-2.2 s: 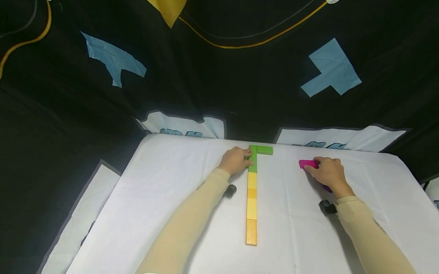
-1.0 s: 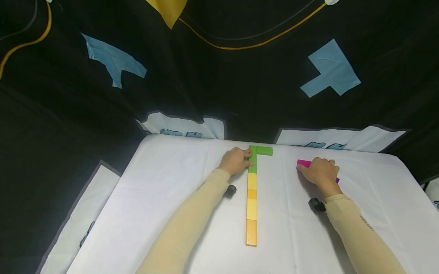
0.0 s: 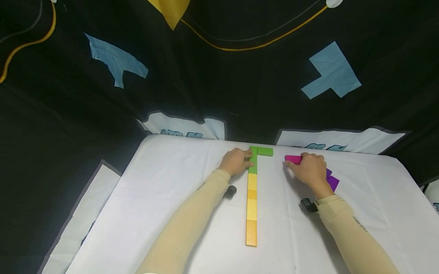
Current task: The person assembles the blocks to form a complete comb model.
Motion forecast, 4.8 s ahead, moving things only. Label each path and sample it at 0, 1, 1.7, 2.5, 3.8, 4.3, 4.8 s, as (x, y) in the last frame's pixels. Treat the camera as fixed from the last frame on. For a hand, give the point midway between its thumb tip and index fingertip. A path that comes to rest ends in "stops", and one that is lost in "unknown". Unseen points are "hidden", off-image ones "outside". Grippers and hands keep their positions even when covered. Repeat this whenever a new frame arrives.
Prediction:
magenta rectangular block: (294, 160) (273, 160) (266, 161) stops
right hand: (288, 159) (268, 160) (261, 164) (264, 162) (276, 158) (297, 160) (312, 165)

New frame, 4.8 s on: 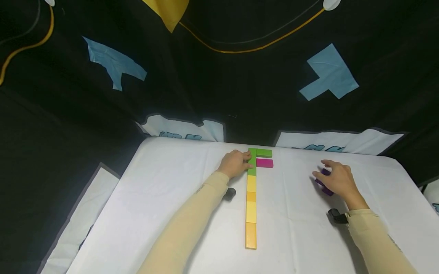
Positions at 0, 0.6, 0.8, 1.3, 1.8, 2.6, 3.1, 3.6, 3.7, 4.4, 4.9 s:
dark violet rectangular block: (323, 175) (323, 176) (323, 176) (322, 174) (322, 174) (316, 172) (307, 171) (298, 171) (296, 172) (283, 171) (274, 172)
right hand: (311, 166) (315, 173) (315, 173) (317, 174) (317, 173) (311, 171) (301, 171) (292, 171) (291, 171) (278, 171) (269, 171)

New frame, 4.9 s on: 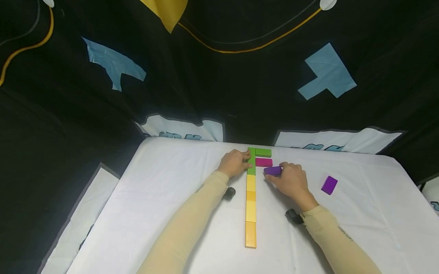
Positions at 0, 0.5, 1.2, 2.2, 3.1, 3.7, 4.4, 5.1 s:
dark violet rectangular block: (273, 171) (267, 173) stops
right hand: (268, 170) (263, 174) (266, 171) (266, 174) (266, 175) (283, 169) (319, 177) (321, 185)

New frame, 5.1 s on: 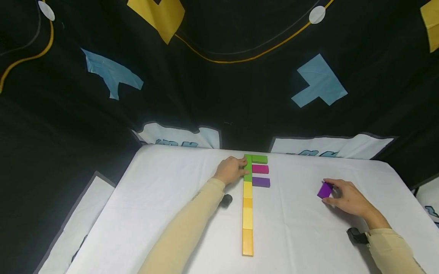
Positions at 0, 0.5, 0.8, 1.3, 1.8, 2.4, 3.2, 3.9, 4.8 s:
bright purple rectangular block: (325, 190) (326, 191) (325, 191) (322, 189) (315, 187) (302, 187) (286, 188) (275, 188) (265, 193)
right hand: (317, 190) (318, 191) (318, 191) (315, 189) (308, 187) (296, 187) (281, 187) (269, 189) (260, 194)

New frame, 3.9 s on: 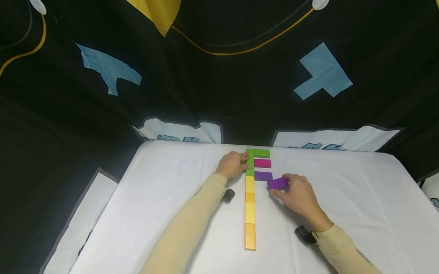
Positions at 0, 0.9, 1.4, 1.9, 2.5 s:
bright purple rectangular block: (277, 183) (267, 188) stops
right hand: (272, 183) (262, 189) stops

